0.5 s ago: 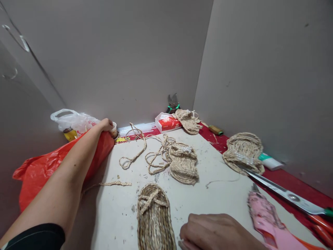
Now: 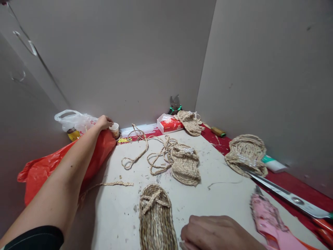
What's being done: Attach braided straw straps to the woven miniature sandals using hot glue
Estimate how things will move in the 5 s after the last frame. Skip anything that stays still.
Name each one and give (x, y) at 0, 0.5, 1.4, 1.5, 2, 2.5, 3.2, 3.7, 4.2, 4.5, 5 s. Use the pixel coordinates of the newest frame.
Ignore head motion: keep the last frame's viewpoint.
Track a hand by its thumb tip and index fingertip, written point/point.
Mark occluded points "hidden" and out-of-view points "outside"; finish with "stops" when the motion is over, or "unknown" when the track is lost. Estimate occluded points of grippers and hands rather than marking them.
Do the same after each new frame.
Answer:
woven straw sandal with crossed straps: (157, 219) (157, 219) (157, 219) (157, 219) (157, 219) (157, 219) (154, 233) (154, 236) (157, 238) (157, 238) (155, 234)
small white pearl bead: hidden hidden (186, 211) (187, 210) (185, 210) (190, 203) (162, 206) (155, 202) hidden hidden hidden
left hand: (115, 124)/(113, 123) (126, 121)/(129, 123) (184, 197)/(184, 198) (184, 197)/(184, 193) (184, 204)/(188, 188) (160, 173)/(157, 173) (155, 201)/(141, 209) (155, 202)/(144, 208) (153, 200)/(145, 209) (152, 202)/(145, 208) (157, 206)/(147, 209)

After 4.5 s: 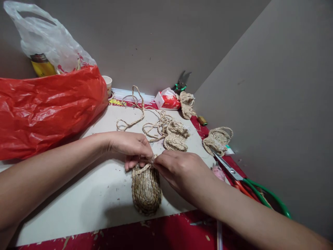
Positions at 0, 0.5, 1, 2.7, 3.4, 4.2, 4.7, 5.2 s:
woven straw sandal with crossed straps: (146, 188) (148, 185) (161, 185) (157, 186) (155, 186) (156, 186) (156, 185) (159, 186)
pink hot glue gun: (219, 174) (219, 174) (219, 174) (200, 184) (198, 185) (200, 189) (218, 190) (232, 191)
left hand: (150, 162)/(145, 166) (157, 165)/(146, 166) (161, 163)/(148, 167) (160, 153)/(156, 157) (158, 152)/(157, 156) (160, 153)/(157, 156) (160, 152)/(157, 155) (163, 160)/(157, 163)
right hand: (158, 163)/(159, 172) (171, 169)/(165, 169) (243, 205)/(238, 191) (185, 189)/(176, 190) (182, 187)/(181, 193) (180, 198)/(181, 198) unknown

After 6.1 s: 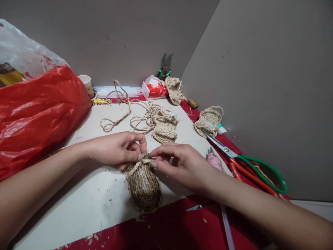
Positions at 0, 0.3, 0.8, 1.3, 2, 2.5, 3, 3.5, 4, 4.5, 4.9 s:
left hand: (147, 158)/(143, 156) (147, 159)/(145, 155) (145, 159)/(146, 150) (145, 158)/(145, 147) (146, 159)/(147, 149) (144, 160)/(138, 162) (141, 162)/(133, 166) (136, 144)/(139, 143) (134, 131)/(134, 128) (133, 134)/(136, 115) (137, 129)/(136, 117)
right hand: (154, 164)/(150, 165) (151, 163)/(148, 168) (152, 164)/(149, 160) (146, 160)/(148, 150) (143, 160)/(150, 151) (143, 164)/(150, 152) (147, 161)/(149, 152) (142, 162)/(149, 152) (142, 163)/(148, 152) (143, 163)/(149, 152) (142, 164)/(149, 162)

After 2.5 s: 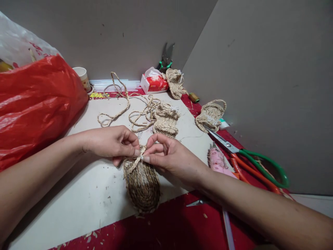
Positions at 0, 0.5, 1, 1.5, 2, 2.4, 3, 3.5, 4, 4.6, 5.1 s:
woven straw sandal with crossed straps: (142, 182) (142, 181) (141, 181) (141, 181) (140, 182) (140, 181) (138, 185) (139, 190) (136, 192) (135, 188) (138, 189)
left hand: (143, 157)/(136, 159) (140, 158)/(131, 163) (134, 140)/(137, 139) (133, 127)/(132, 123) (132, 129)/(135, 109) (135, 124)/(134, 112) (133, 158)/(123, 163) (135, 168)/(126, 163) (135, 167)/(130, 162) (134, 166)/(129, 161) (140, 165)/(129, 163)
right hand: (142, 161)/(149, 149) (146, 158)/(148, 148) (141, 159)/(148, 148) (141, 160)/(148, 148) (142, 160)/(149, 148) (141, 161)/(148, 158) (140, 160)/(143, 163) (139, 162)/(137, 152) (137, 165)/(141, 159) (145, 165)/(147, 168) (146, 164)/(144, 166)

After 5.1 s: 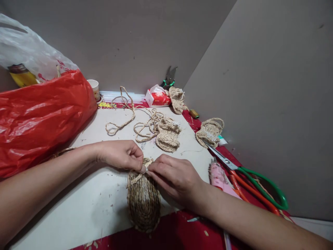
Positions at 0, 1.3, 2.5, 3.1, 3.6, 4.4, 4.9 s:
woven straw sandal with crossed straps: (144, 197) (142, 191) (137, 176) (139, 173) (139, 173) (139, 173) (144, 177)
left hand: (146, 173)/(136, 171) (147, 162)/(129, 164) (139, 137)/(138, 144) (144, 122)/(139, 131) (234, 202)/outside unknown
right hand: (151, 173)/(149, 175) (161, 174)/(155, 159) (147, 162)/(140, 135) (197, 184)/(189, 159) outside outside (144, 179)/(148, 158)

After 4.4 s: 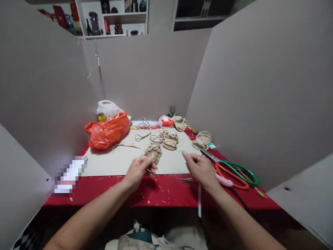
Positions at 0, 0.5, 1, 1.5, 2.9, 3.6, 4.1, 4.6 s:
woven straw sandal with crossed straps: (153, 153) (156, 150) (147, 148) (149, 151) (143, 149) (145, 151) (143, 145) (148, 148)
left hand: (153, 157)/(154, 167) (152, 154)/(145, 144) (149, 146)/(154, 150) (149, 148)/(156, 150) (146, 149)/(150, 148) (150, 151)/(151, 150) (145, 145)/(146, 146) unknown
right hand: (182, 153)/(190, 165) (155, 150)/(159, 146) (154, 156)/(160, 142) (171, 137)/(164, 128) (166, 141)/(163, 135) (164, 146)/(158, 145) (159, 152)/(159, 159) (150, 162)/(155, 144)

